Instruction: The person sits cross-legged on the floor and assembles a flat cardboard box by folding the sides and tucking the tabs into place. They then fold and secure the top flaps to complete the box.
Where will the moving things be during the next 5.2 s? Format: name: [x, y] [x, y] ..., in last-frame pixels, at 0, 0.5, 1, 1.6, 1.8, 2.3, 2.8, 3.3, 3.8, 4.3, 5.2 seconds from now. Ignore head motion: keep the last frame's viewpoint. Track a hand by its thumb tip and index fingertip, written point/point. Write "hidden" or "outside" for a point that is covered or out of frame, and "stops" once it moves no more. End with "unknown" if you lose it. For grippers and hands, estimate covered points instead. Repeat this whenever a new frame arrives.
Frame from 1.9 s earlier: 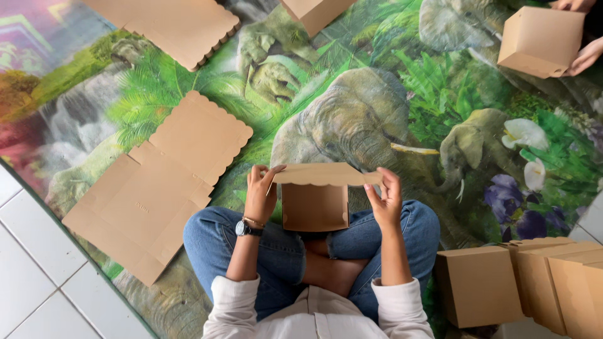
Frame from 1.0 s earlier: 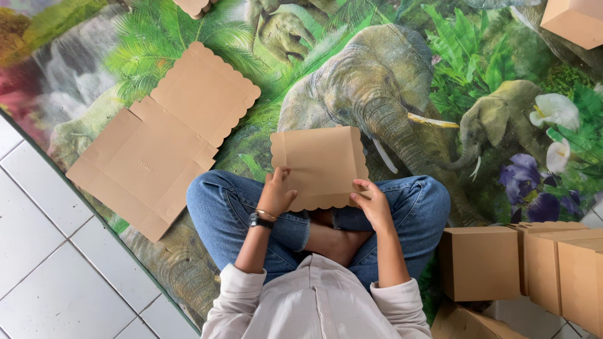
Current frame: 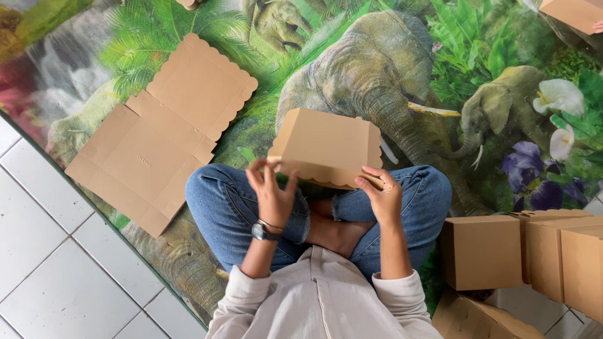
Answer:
brown cardboard box with scalloped lid: [327, 151] [318, 146] [316, 143] [304, 143] [302, 143] [303, 145] [302, 143] [301, 143] [301, 142] [302, 141] [308, 142]
left hand: [297, 173]/[282, 165] [347, 168]/[342, 170] [351, 171]/[344, 169] [341, 165]/[334, 175] [340, 168]/[334, 175] [340, 168]/[336, 172] [340, 168]/[334, 172] [339, 168]/[332, 171] [341, 166]/[332, 168] [342, 166]/[340, 168] [342, 171]/[344, 172]
right hand: [355, 179]/[363, 167] [369, 191]/[366, 152] [368, 159]/[363, 155] [352, 163]/[352, 163] [349, 164]/[349, 163] [348, 164]/[349, 163] [346, 164]/[349, 164] [345, 165]/[347, 165] [346, 163]/[346, 161] [350, 162]/[351, 162] [354, 173]/[356, 173]

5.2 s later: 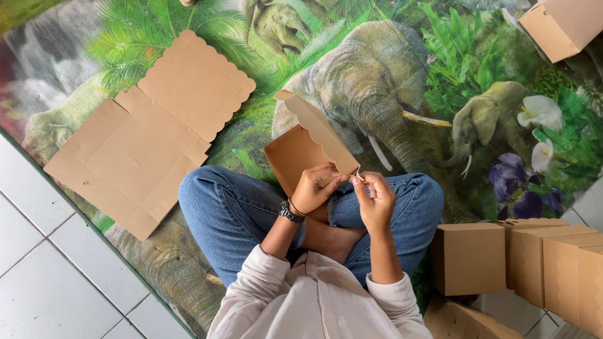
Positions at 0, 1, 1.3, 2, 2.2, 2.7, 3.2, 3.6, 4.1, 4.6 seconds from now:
brown cardboard box with scalloped lid: [310, 146] [317, 149] [316, 147] [315, 148] [316, 149] [316, 148] [316, 147] [316, 148] [319, 152] [326, 161]
left hand: [344, 176]/[346, 178] [343, 182]/[335, 186] [344, 180]/[346, 175] [346, 181]/[347, 178] [347, 183]/[348, 181] [348, 183]/[348, 182] [349, 183]/[347, 183] [348, 183]/[349, 180] [356, 183]/[364, 169] [292, 146]/[283, 130]
right hand: [355, 178]/[357, 179] [354, 183]/[356, 184] [354, 184]/[356, 185] [355, 183]/[357, 185] [357, 183]/[359, 183] [356, 184]/[358, 185] [356, 184]/[358, 185] [354, 185]/[358, 187] [348, 183]/[364, 185] [395, 161]/[395, 168]

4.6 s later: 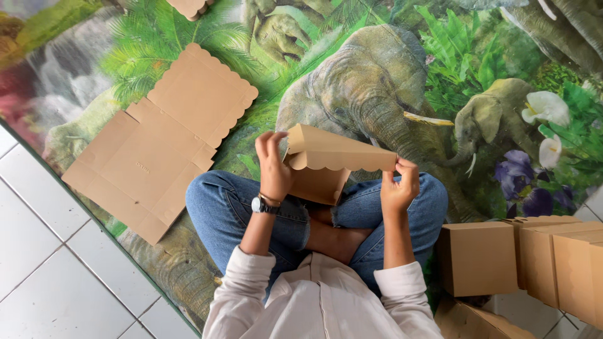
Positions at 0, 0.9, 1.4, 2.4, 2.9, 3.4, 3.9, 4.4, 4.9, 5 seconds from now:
brown cardboard box with scalloped lid: [326, 163] [322, 156] [325, 148] [323, 149] [323, 155] stops
left hand: [293, 149]/[283, 134] [285, 142]/[291, 136] [293, 128]/[294, 122] [300, 134]/[299, 133] [297, 135]/[295, 133] [299, 142]/[299, 141] [298, 144]/[301, 143] [301, 145]/[305, 142] [305, 147]/[309, 143] [309, 151]/[306, 136]
right hand: [394, 161]/[394, 168] [305, 151]/[306, 154] [306, 133]/[305, 134] [309, 139]/[309, 138] [308, 141]/[309, 140] [312, 149]/[313, 148] [311, 147]/[312, 148] [309, 140]/[317, 151] [319, 144]/[326, 153] [317, 141]/[321, 148]

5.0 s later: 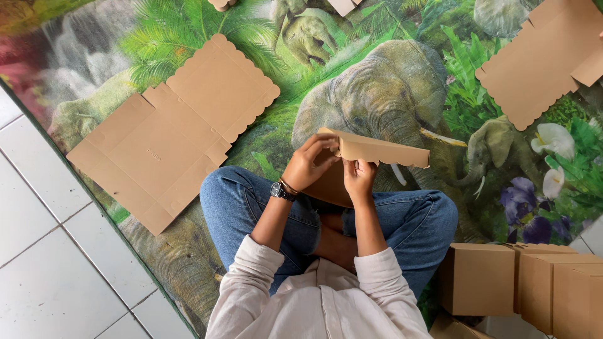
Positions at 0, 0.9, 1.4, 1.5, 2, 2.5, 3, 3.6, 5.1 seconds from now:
brown cardboard box with scalloped lid: [351, 165] [344, 168] [351, 172] [351, 172] [342, 174] [346, 141] [345, 141] [349, 139] [361, 135]
left hand: [339, 158]/[340, 142] [310, 142]/[316, 134] [311, 171]/[316, 150] [313, 186]/[314, 150] [318, 180]/[299, 170] [319, 139]/[306, 141] [320, 153]/[302, 150] [319, 148]/[305, 153] [333, 131]/[326, 118]
right hand: [345, 148]/[349, 155] [334, 192]/[329, 188] [387, 179]/[410, 154] [397, 181]/[403, 162] [374, 204]/[371, 189] [371, 165]/[392, 158] [366, 168]/[380, 158] [365, 166]/[381, 155] [377, 165]/[394, 146]

